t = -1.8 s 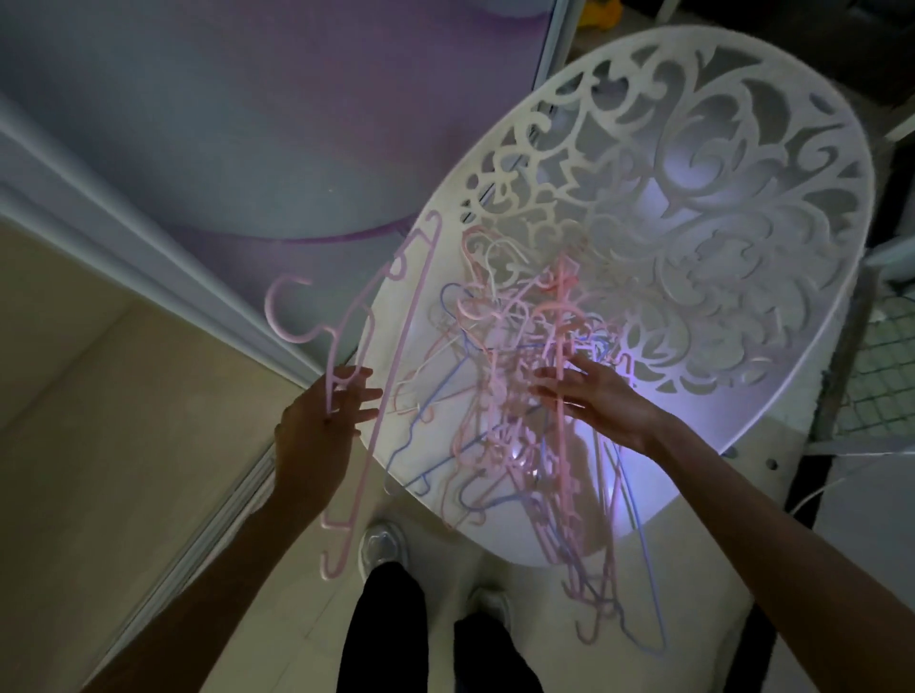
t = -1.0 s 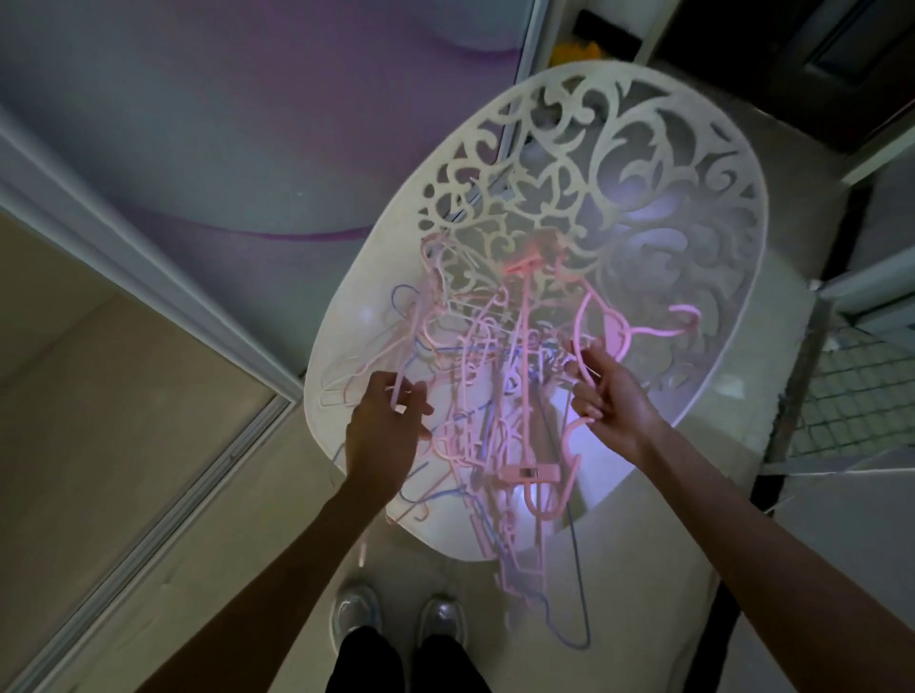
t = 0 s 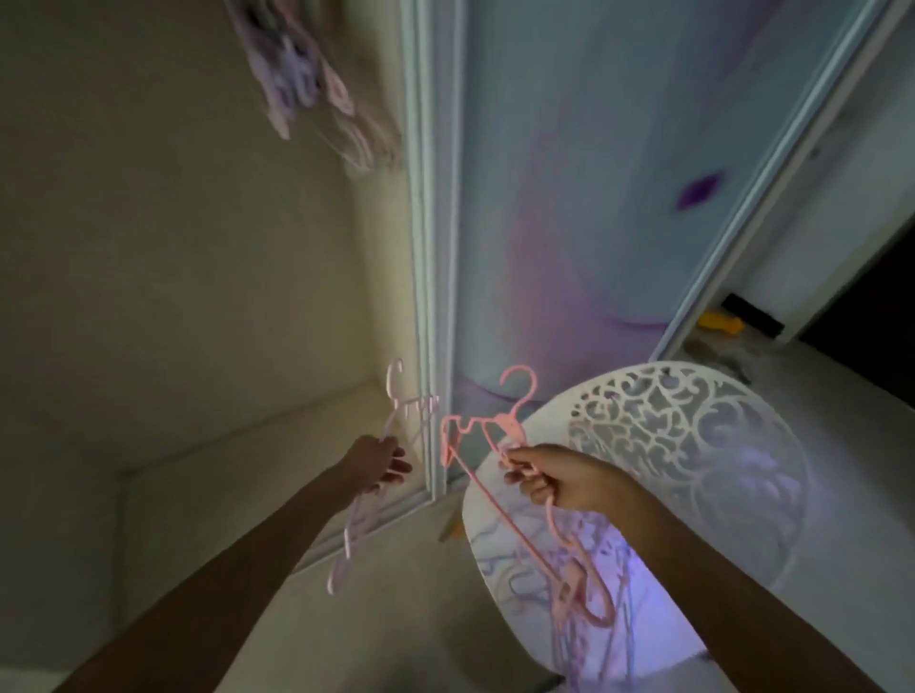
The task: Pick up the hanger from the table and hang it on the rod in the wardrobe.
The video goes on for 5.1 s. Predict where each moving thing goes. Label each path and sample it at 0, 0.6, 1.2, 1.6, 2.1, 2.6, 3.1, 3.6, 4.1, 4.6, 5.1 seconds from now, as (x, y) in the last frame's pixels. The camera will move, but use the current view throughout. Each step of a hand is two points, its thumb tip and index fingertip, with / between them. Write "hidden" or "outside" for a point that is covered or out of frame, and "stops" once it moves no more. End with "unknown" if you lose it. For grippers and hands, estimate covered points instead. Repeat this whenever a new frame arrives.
light pink plastic hanger: (380, 464) (24, 283) (10, 127) (20, 136) (42, 116) (143, 64) (161, 75) (70, 81) (54, 93) (127, 159) (205, 87)
salmon pink clip hanger: (526, 500) (197, 317) (141, 48) (141, 96) (140, 86) (179, 69) (159, 85) (177, 80) (229, 75) (187, 57) (187, 57)
left hand: (392, 436)/(401, 456) outside outside outside (8, 54)/(38, 72) outside/(121, 7) outside/(132, 8) (45, 15)/(56, 14) (32, 14)/(34, 31) (73, 84)/(72, 101) outside
right hand: (504, 453)/(514, 464) (143, 254)/(153, 294) outside (122, 24)/(102, 32) (67, 7)/(143, 39) outside outside outside outside (61, 70)/(75, 95) outside/(132, 5)

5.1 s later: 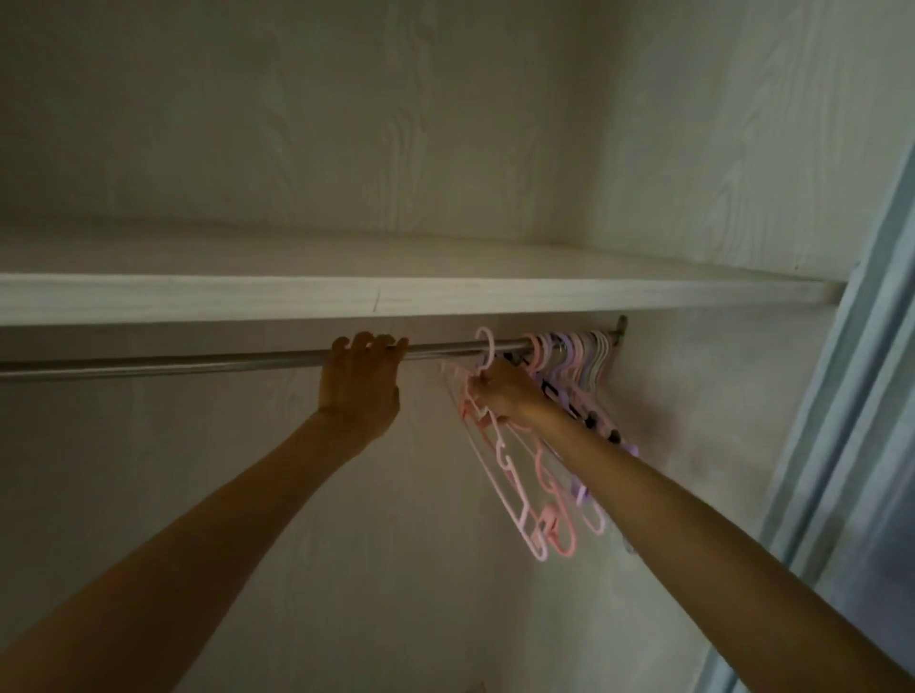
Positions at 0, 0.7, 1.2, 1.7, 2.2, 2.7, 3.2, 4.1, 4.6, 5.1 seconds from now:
light pink plastic hanger: (497, 450) (521, 448) (542, 444) (530, 429) stops
left hand: (392, 375)/(405, 328) (396, 379)/(402, 322) (400, 390)/(400, 324) (523, 535)/(529, 506) outside outside outside outside outside outside
right hand: (471, 375)/(472, 397) (485, 383)/(494, 326) (515, 379)/(525, 328) (644, 537)/(628, 512) outside outside outside outside outside outside

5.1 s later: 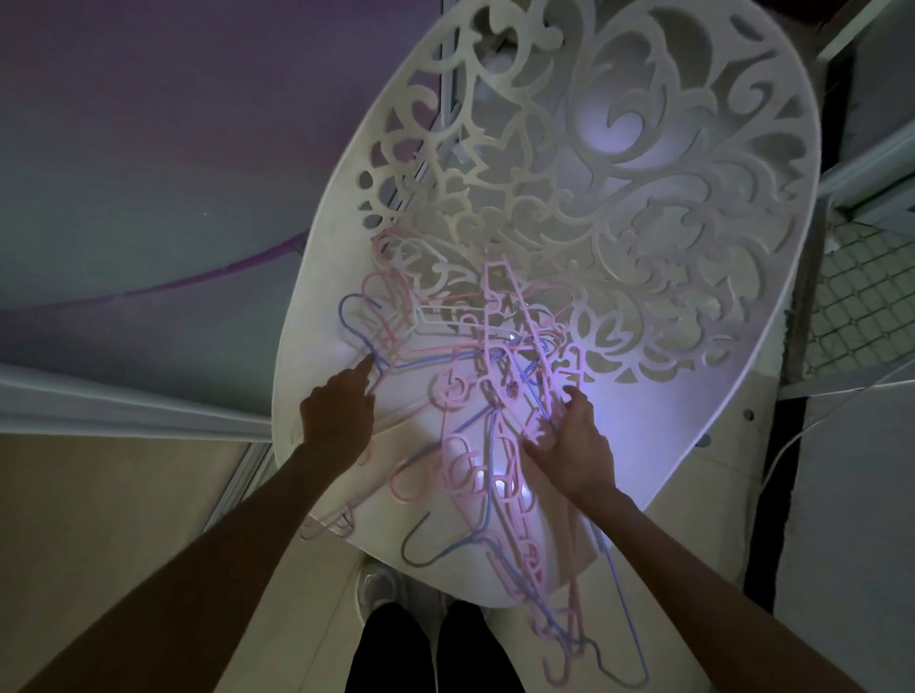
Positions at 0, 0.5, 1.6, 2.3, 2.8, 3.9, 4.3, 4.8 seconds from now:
light pink plastic hanger: (526, 393) (534, 379) (391, 552) (326, 686) hidden hidden hidden hidden
blue wire hanger: (546, 536) (546, 536) (531, 513) (565, 556) hidden hidden hidden hidden
left hand: (372, 386)/(365, 344) (379, 349)/(384, 323) (361, 520)/(358, 460) (294, 649)/(293, 577) unknown
right hand: (521, 442)/(561, 395) (515, 397)/(549, 357) (560, 682)/(634, 556) outside/(668, 623) unknown

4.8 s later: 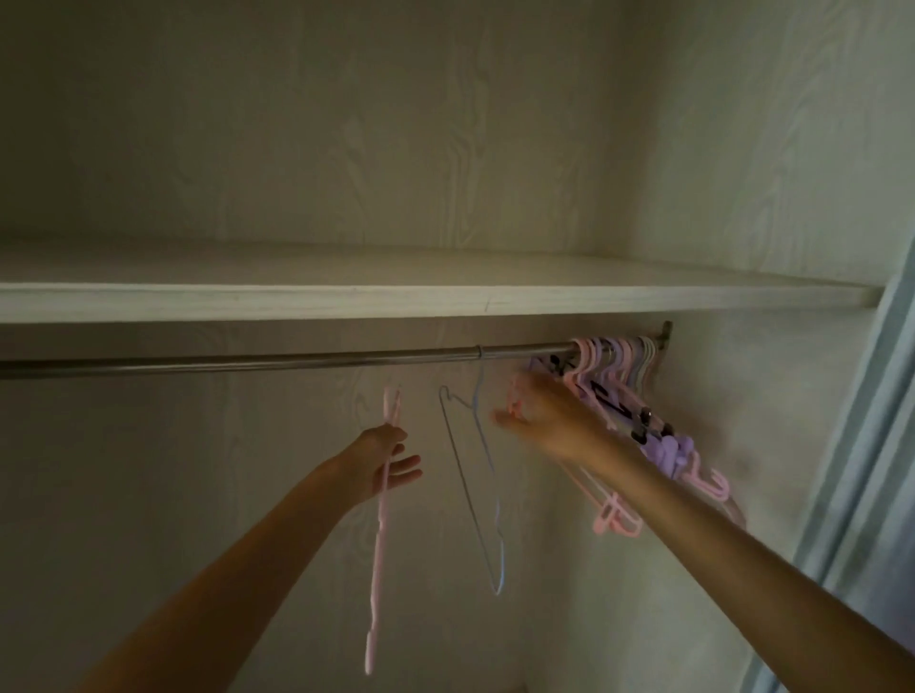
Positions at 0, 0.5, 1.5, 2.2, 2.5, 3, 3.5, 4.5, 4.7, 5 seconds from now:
light pink plastic hanger: (382, 522) (428, 482) (540, 461) (523, 441) (579, 442) (588, 436) (586, 434) hidden hidden hidden
blue wire hanger: (476, 479) (506, 434) hidden (579, 488) (579, 488) (579, 488) (579, 488) hidden hidden hidden
left hand: (409, 439)/(410, 439) (426, 429)/(423, 426) (522, 404)/(509, 408) (432, 377)/(431, 334) (428, 383)/(433, 331) (430, 397)/(427, 335) (617, 648)/(612, 618) outside outside outside
right hand: (489, 412)/(515, 372) (529, 373)/(524, 344) (516, 419)/(512, 439) (486, 359)/(496, 321) (543, 375)/(540, 345) (575, 391)/(566, 352) outside outside outside outside

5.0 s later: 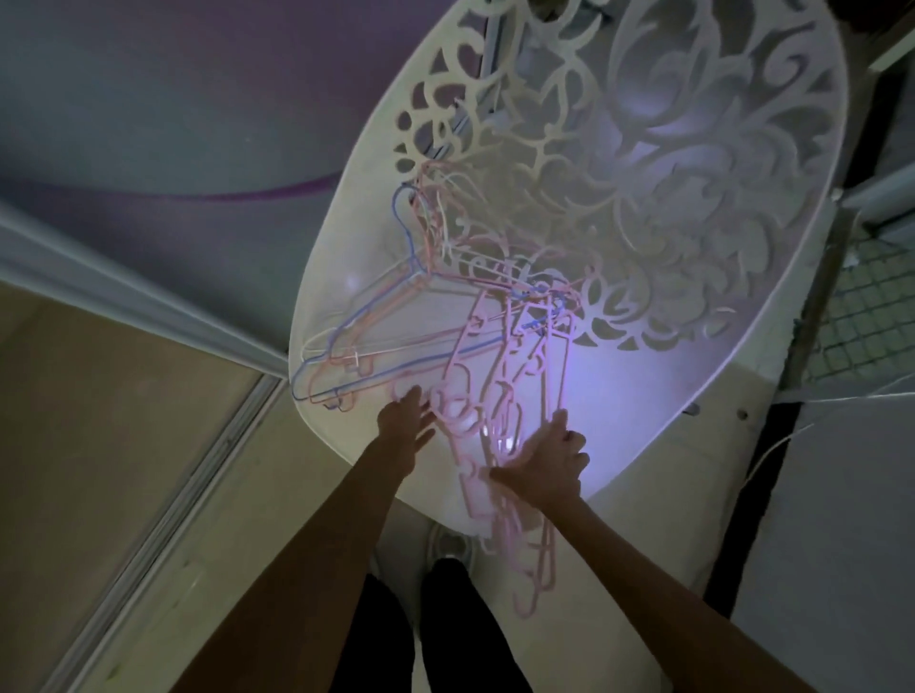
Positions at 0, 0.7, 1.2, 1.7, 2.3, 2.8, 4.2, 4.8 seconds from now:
light pink plastic hanger: (508, 429) (569, 447) (595, 453) (439, 441) (436, 404) (399, 414) (479, 495) (513, 479)
light pink plastic hanger: (543, 436) (593, 474) (640, 501) (675, 410) (646, 414) (587, 444) (555, 480) (586, 481)
left hand: (425, 391)/(434, 396) (551, 377)/(560, 394) (566, 414)/(566, 402) (426, 318)/(439, 330) (452, 290)/(455, 312) (422, 288)/(434, 301) (521, 376)/(519, 385) (523, 365)/(517, 314)
right hand: (480, 466)/(561, 412) (561, 489)/(582, 421) (585, 491)/(587, 490) (660, 414)/(667, 398) (645, 366)/(635, 385) (513, 385)/(574, 337) (534, 352)/(534, 397) (549, 365)/(554, 397)

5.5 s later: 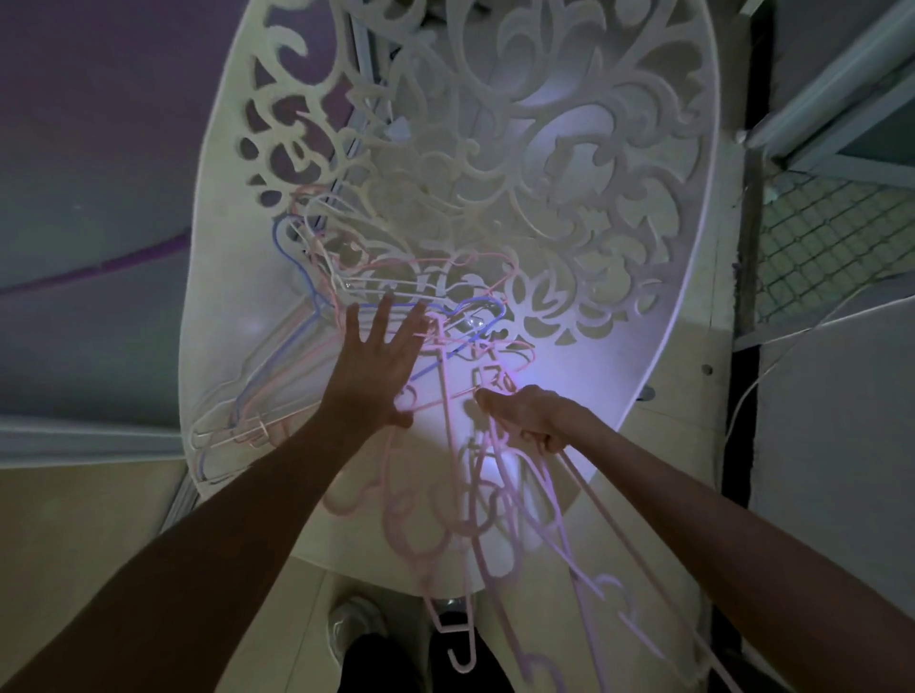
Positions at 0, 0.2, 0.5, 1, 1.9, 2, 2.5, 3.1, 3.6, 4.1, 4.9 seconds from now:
light pink plastic hanger: (508, 536) (522, 536) (629, 528) (548, 491) (575, 502) (573, 506) (509, 510) hidden hidden hidden hidden
light pink plastic hanger: (593, 536) (601, 536) (657, 528) (565, 477) (614, 479) (605, 475) (563, 495) outside hidden hidden hidden
pink plastic hanger: (426, 479) (423, 478) (420, 478) (447, 483) (402, 449) (404, 450) (404, 497) (414, 507) (414, 507) hidden hidden
left hand: (386, 444)/(402, 341) (383, 443)/(403, 348) (399, 420)/(423, 330) (414, 418)/(420, 336) (387, 363)/(386, 317) (394, 323)/(397, 303) (367, 373)/(402, 408) unknown
right hand: (478, 393)/(511, 426) (481, 393)/(515, 426) (500, 427)/(538, 407) (537, 388)/(530, 388) (522, 354)/(551, 384) (533, 345)/(548, 370) (549, 327)/(561, 371) outside/(18, 538) unknown

